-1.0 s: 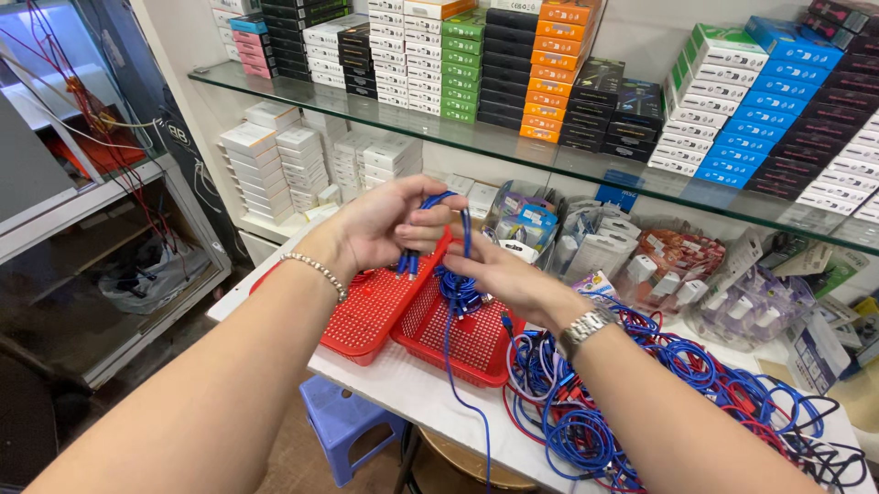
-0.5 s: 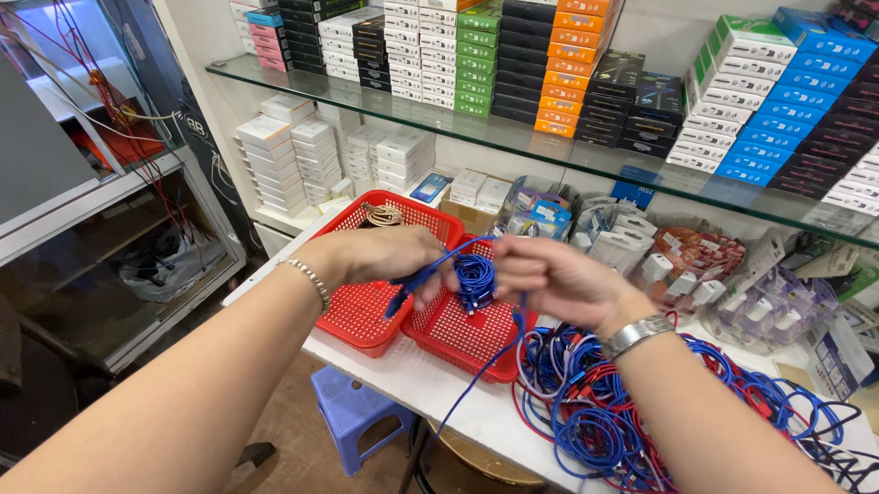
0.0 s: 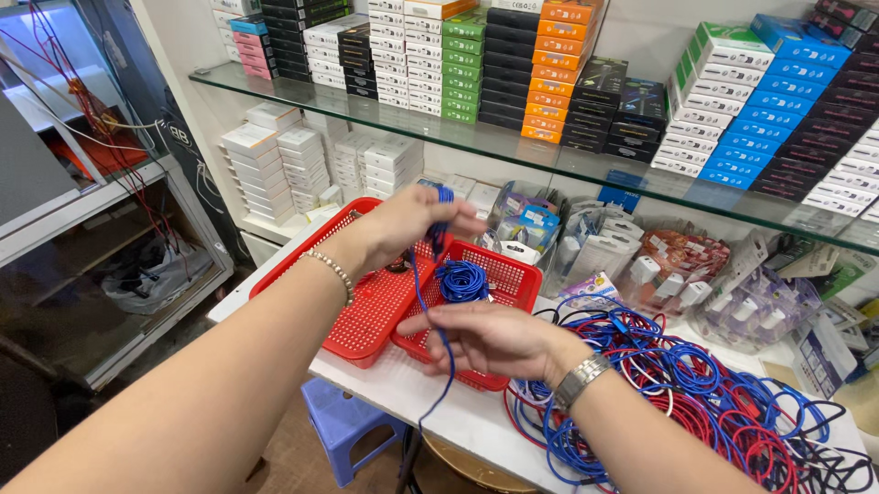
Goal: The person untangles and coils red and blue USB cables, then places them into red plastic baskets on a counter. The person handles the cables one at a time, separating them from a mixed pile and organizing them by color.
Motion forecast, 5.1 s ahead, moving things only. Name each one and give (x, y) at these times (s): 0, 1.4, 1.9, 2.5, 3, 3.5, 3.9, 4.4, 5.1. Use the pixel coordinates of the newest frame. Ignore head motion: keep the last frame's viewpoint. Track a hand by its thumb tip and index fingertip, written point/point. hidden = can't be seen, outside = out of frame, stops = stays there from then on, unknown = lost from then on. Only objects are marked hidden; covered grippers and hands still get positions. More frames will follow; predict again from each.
blue USB cable: (437, 233) (462, 280) (443, 294) (445, 233) (456, 295) (480, 297) (483, 282) (481, 277) (507, 292)
left hand: (459, 206)/(469, 216) (489, 247)/(474, 307) (478, 276)/(460, 299) (468, 227)/(480, 233) (481, 254)/(479, 276) (472, 292)/(472, 286) (478, 284)/(484, 280) (468, 273)/(466, 265) (501, 314)/(500, 310)
right hand: (448, 307)/(423, 325) (551, 267)/(530, 270) (495, 304)/(479, 317) (452, 308)/(443, 308) (486, 277)/(479, 283) (495, 279)/(502, 278) (485, 279)/(493, 269) (505, 275)/(498, 279) (524, 285)/(523, 284)

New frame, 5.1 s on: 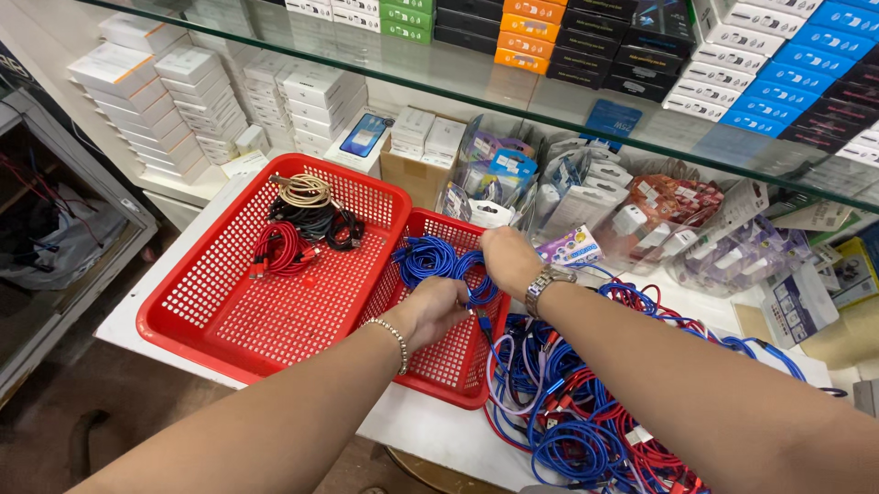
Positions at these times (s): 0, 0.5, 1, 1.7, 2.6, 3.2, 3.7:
blue USB cable: (474, 279) (479, 293) (481, 322) stops
red USB cable: hidden hidden hidden (634, 287) (647, 292) (572, 287) (519, 267)
tangled pile of cables: (618, 391) (618, 391) (635, 417) (647, 449) (647, 449) (657, 431) (647, 425)
left hand: (468, 295)/(467, 290) (473, 286)/(461, 295) (585, 316)/(584, 321) (625, 337)/(611, 313) (653, 331)/(656, 337) (551, 232)/(573, 247) (472, 242)/(485, 246)
right hand: (494, 256)/(491, 253) (516, 267)/(520, 249) (611, 379)/(621, 371) (727, 256)/(708, 242) (704, 274)/(647, 276) (609, 366)/(601, 364) (759, 321)/(750, 332)

